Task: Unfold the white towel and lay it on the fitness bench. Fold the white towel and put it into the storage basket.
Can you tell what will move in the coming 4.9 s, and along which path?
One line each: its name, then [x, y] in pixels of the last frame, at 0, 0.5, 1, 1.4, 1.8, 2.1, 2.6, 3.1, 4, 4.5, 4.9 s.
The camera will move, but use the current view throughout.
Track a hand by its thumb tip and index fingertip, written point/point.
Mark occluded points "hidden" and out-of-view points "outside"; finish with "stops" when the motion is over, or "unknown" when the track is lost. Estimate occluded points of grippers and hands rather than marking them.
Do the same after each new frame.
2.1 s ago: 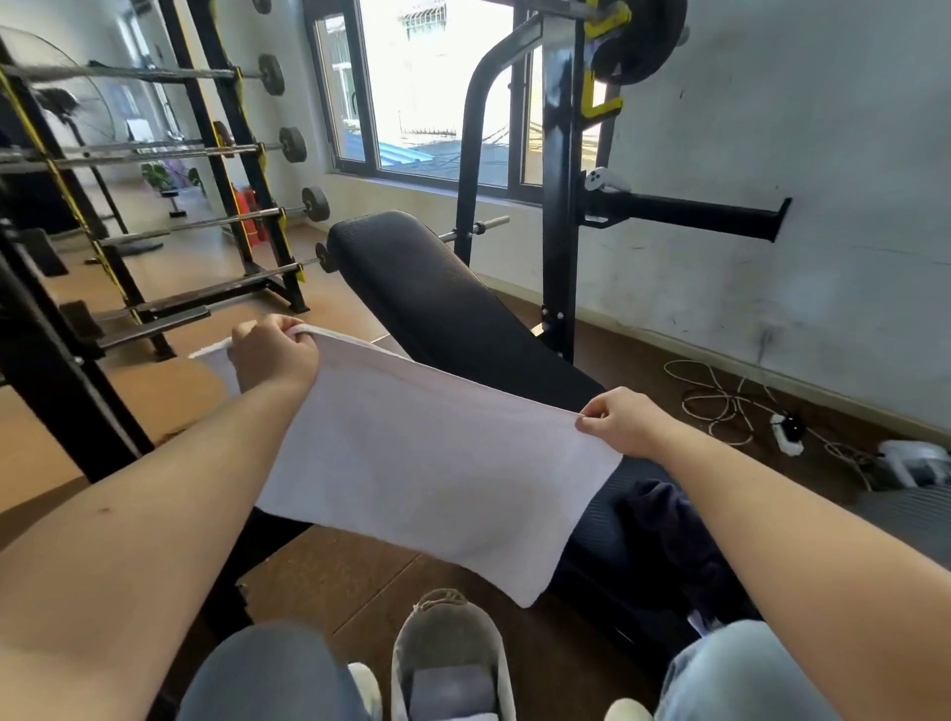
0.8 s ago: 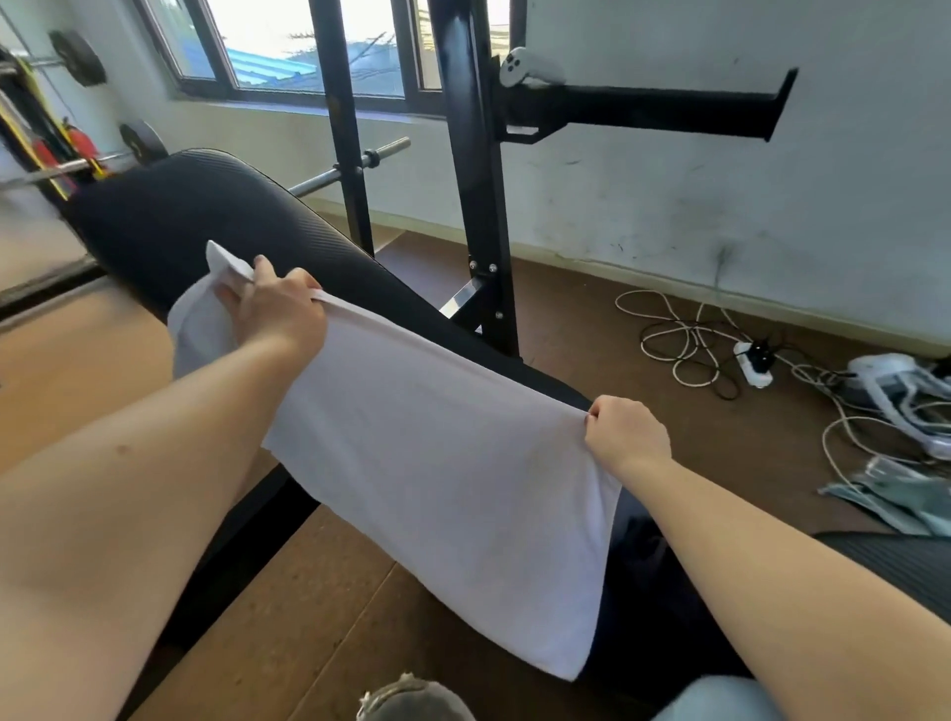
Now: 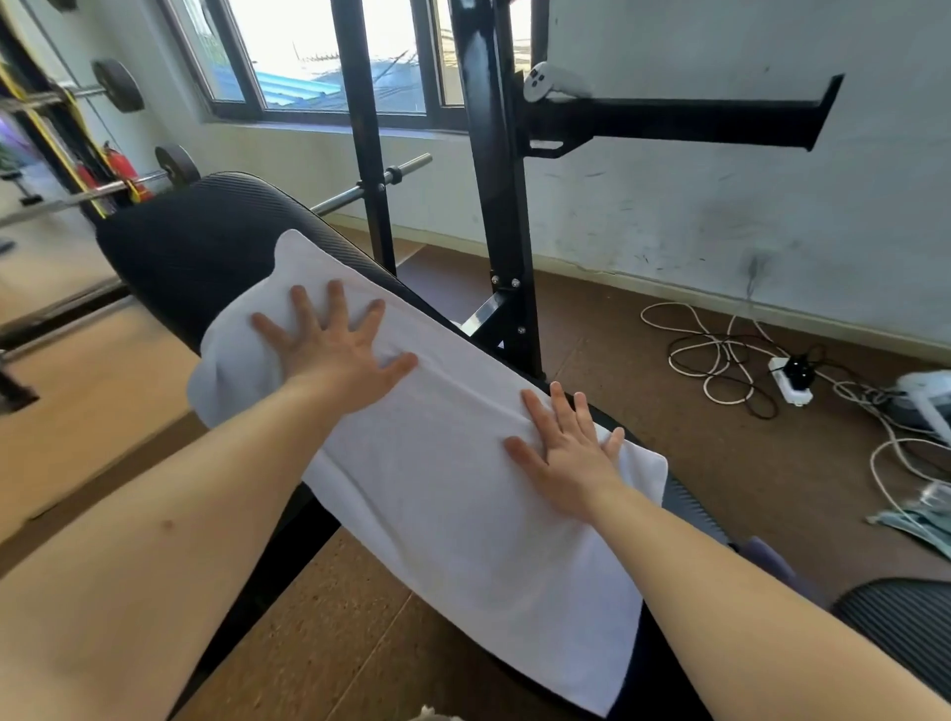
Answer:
white towel: [438, 453] [437, 428] [441, 461] [400, 436] [390, 429] [382, 412] [363, 414] [385, 429] [415, 404] [421, 403] [426, 405]
left hand: [414, 347]/[376, 294] [401, 304]/[368, 270] [348, 303]/[322, 266] [310, 278]/[301, 246] [270, 268]/[279, 253] [237, 261]/[242, 262] [206, 249]/[181, 261] [232, 280]/[208, 260] [559, 538]/[566, 507] [606, 649]/[596, 579] [564, 536]/[561, 545]
right hand: [510, 436]/[526, 391] [528, 411]/[543, 373] [398, 354]/[404, 316] [320, 287]/[329, 252] [322, 278]/[335, 244] [329, 279]/[304, 235] [283, 264]/[303, 227] [314, 295]/[332, 257] [619, 468]/[624, 435] [651, 468]/[640, 462] [661, 426]/[640, 416]

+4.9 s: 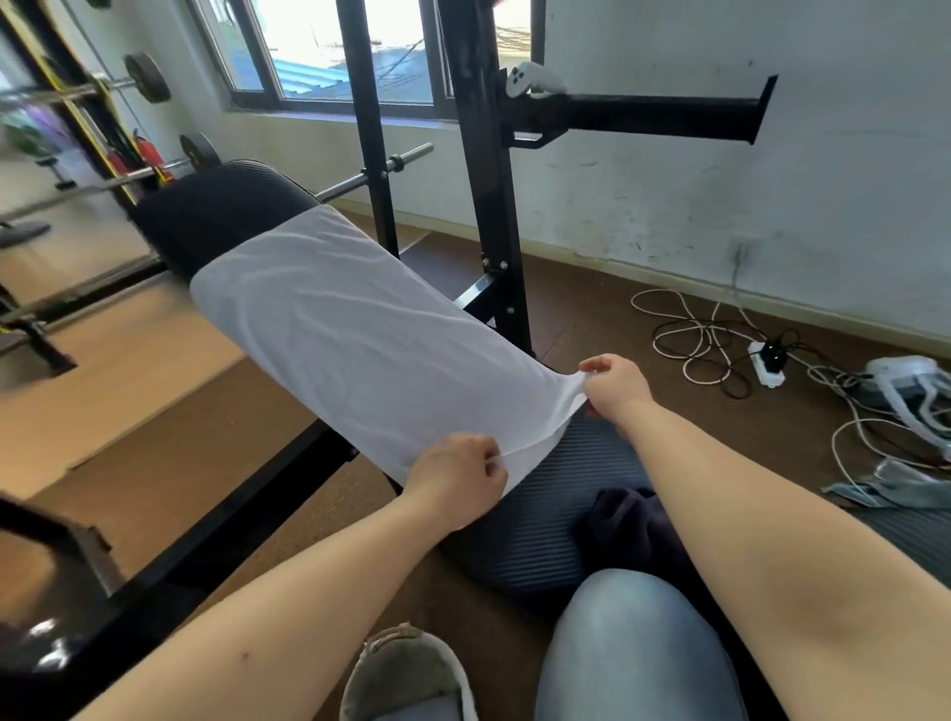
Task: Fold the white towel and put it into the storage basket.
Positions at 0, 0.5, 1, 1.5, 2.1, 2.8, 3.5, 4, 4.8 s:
white towel: [394, 354] [364, 340] [339, 318] [322, 315] [314, 312] [310, 310] [305, 312] [287, 312] [223, 346]
left hand: [496, 456]/[496, 465] [329, 351]/[339, 345] [217, 276]/[213, 280] [181, 257]/[184, 263] [165, 254]/[172, 261] [155, 250]/[160, 258] [182, 252]/[158, 259] [145, 241]/[136, 256] [34, 261]/[26, 279]
right hand: [594, 379]/[578, 371] [495, 285]/[477, 266] [384, 203]/[380, 199] [334, 179]/[331, 179] [324, 176]/[327, 179] [318, 175]/[323, 180] [318, 211]/[340, 197] [302, 181]/[311, 198] [342, 213]/[329, 200]

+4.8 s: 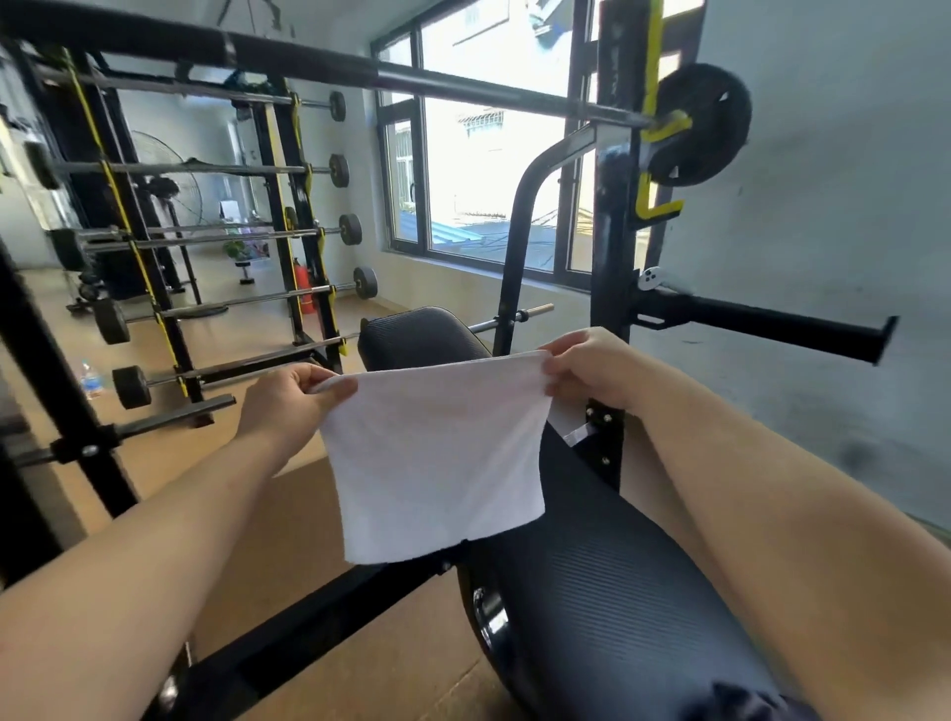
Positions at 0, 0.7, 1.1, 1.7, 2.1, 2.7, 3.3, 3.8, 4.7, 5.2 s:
white towel: [441, 453] [490, 644] outside outside outside outside outside outside outside outside
left hand: [359, 373]/[344, 382] [311, 576]/[305, 549] [321, 653]/[315, 642] [364, 692]/[350, 703] [398, 699]/[388, 710] outside/[465, 718] [451, 698]/[465, 701] outside [410, 693]/[426, 697] [448, 713]/[450, 691]
right hand: [546, 374]/[537, 363] [622, 451]/[623, 461] [635, 562]/[628, 559] [612, 680]/[607, 688] [542, 680]/[543, 686] [467, 717]/[469, 705] [492, 708]/[493, 699] outside/[484, 716] [532, 710]/[516, 696] [543, 699]/[535, 678]

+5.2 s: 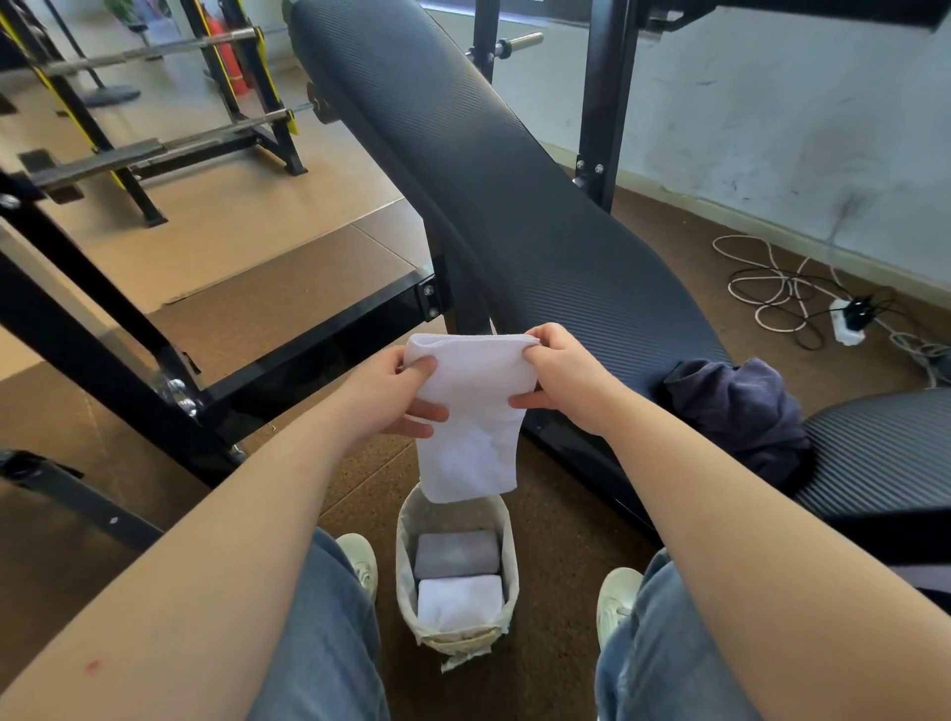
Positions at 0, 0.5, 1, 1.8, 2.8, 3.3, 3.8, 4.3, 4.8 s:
white towel: [470, 412] [477, 405] [473, 416] [475, 398] [473, 391] [476, 382] [470, 367] [460, 359] [472, 373]
left hand: [436, 358]/[438, 350] [414, 362]/[434, 354] [429, 388]/[442, 357] [431, 346]/[432, 331] [448, 385]/[438, 326] [444, 353]/[430, 313] [428, 314]/[410, 299] [404, 314]/[389, 299] [429, 328]/[420, 308]
right hand: [524, 349]/[517, 339] [519, 355]/[511, 343] [512, 379]/[500, 354] [510, 342]/[518, 325] [513, 377]/[510, 323] [516, 342]/[515, 324] [497, 359]/[527, 315] [513, 380]/[512, 362] [502, 356]/[524, 294]

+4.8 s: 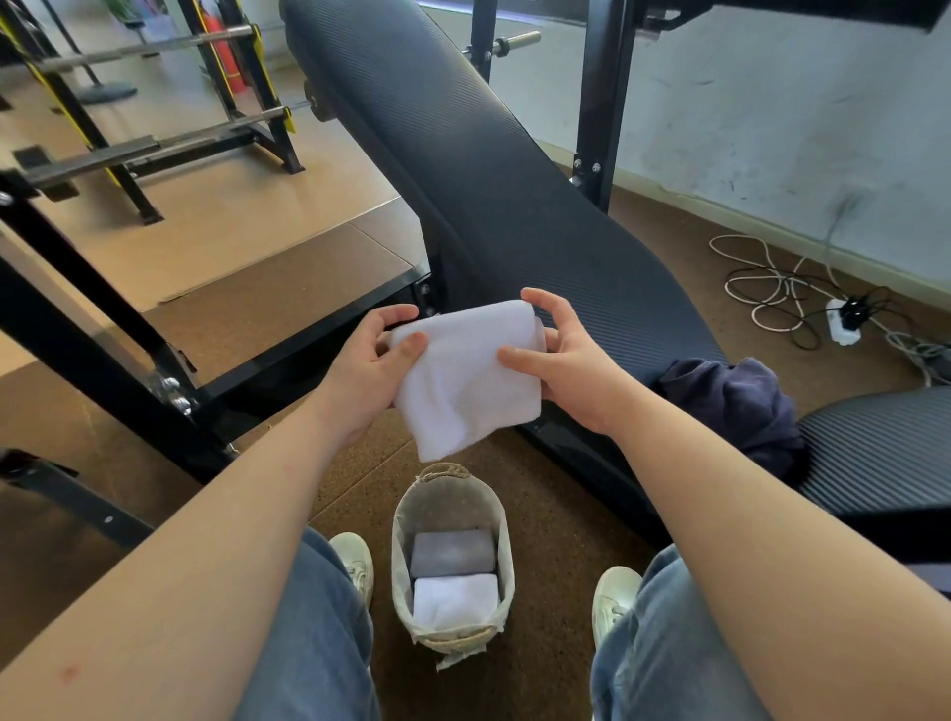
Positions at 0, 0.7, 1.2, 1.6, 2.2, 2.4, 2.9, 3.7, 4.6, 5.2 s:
white towel: [467, 372] [463, 348] [474, 352] [473, 355] [469, 368] [473, 363] [470, 381] [478, 367] [484, 380] [449, 455]
left hand: [424, 327]/[414, 306] [384, 318]/[412, 325] [412, 335]/[424, 325] [398, 330]/[419, 325] [421, 320]/[437, 315] [456, 383]/[438, 314] [451, 391]/[443, 343] [461, 377]/[442, 338] [454, 444]/[447, 367] [430, 435]/[427, 421]
right hand: [497, 355]/[519, 293] [513, 338]/[510, 308] [520, 349]/[508, 302] [521, 350]/[510, 299] [498, 339]/[488, 295] [490, 378]/[485, 317] [506, 375]/[493, 332] [501, 375]/[512, 329] [514, 361]/[511, 340] [474, 450]/[461, 429]

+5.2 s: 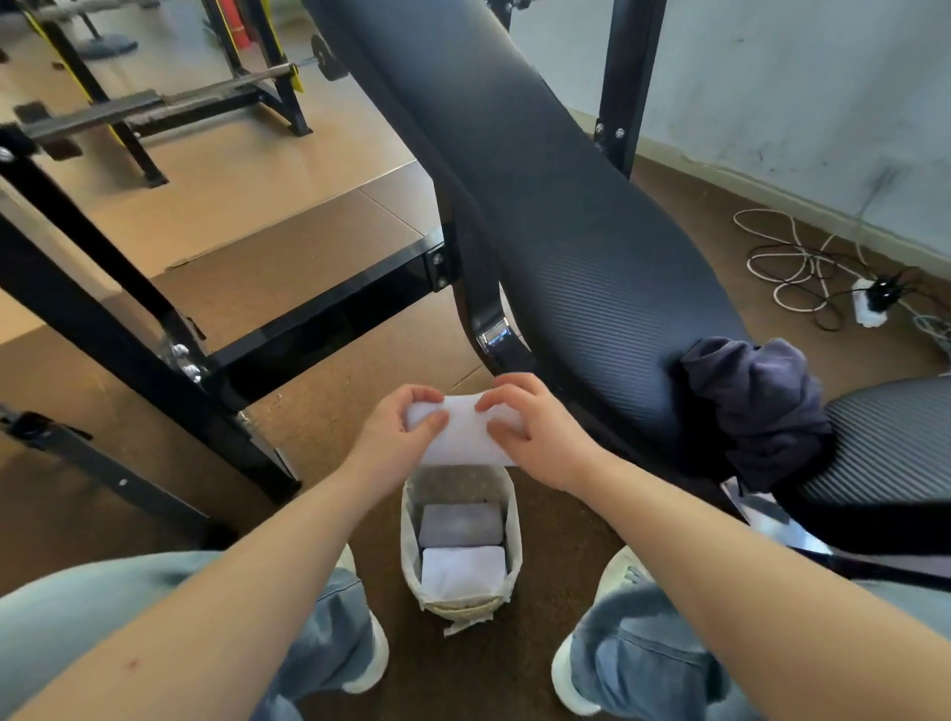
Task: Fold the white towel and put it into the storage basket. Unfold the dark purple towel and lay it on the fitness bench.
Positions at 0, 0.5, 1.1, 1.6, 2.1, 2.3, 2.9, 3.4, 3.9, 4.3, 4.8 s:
white towel: [464, 431] [457, 494] [456, 486] [456, 484] [458, 486] [456, 486] [455, 487] [468, 491] [468, 491] [468, 491] hidden
dark purple towel: [755, 404] [755, 404] [755, 404] [755, 404] [755, 404] [755, 404] [755, 404] [755, 404] [755, 404] [755, 404] [725, 386]
left hand: [445, 410]/[442, 396] [448, 507]/[447, 472] [440, 484]/[446, 470] [455, 515]/[446, 477] [468, 521]/[447, 479] [469, 541]/[447, 485] [462, 554]/[458, 512] [452, 525]/[452, 495] [479, 479]/[483, 439] [581, 426]/[594, 380] [722, 405]/[725, 344]
right hand: [489, 427]/[476, 405] [481, 503]/[460, 473] [470, 488]/[460, 467] [471, 524]/[454, 475] [461, 530]/[454, 477] [463, 546]/[457, 478] [472, 540]/[455, 480] [466, 519]/[456, 468] [506, 474]/[490, 415] [614, 429]/[601, 373] [769, 418]/[806, 362]

